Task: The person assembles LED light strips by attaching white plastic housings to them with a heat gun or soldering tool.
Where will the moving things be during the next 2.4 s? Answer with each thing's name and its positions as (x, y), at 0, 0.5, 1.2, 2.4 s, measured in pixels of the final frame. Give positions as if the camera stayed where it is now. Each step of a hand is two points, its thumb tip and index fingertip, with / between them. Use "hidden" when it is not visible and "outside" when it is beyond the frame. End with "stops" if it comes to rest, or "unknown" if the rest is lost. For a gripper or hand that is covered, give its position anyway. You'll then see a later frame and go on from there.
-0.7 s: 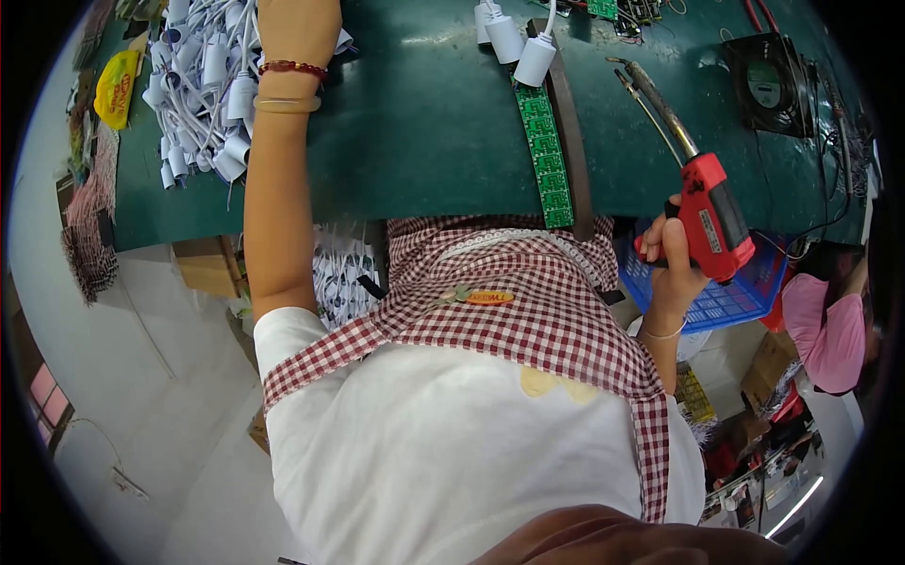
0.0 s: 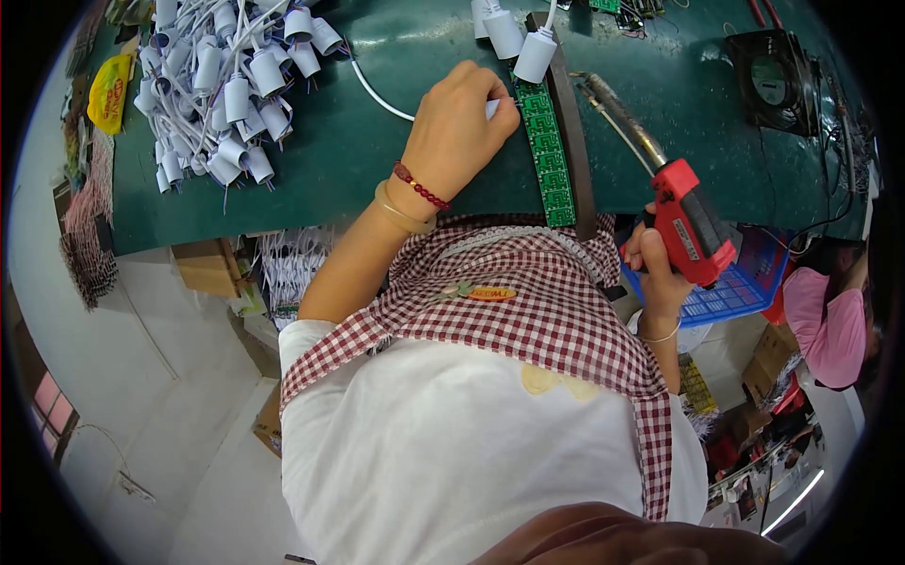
red and black soldering gun: (679, 201) (636, 199) (639, 208) (678, 208)
white plastic housing with cable: (489, 110) (416, 116) stops
right hand: (645, 231)/(652, 204) (610, 234)/(615, 220) (605, 245)/(610, 226) (642, 238)/(648, 212)

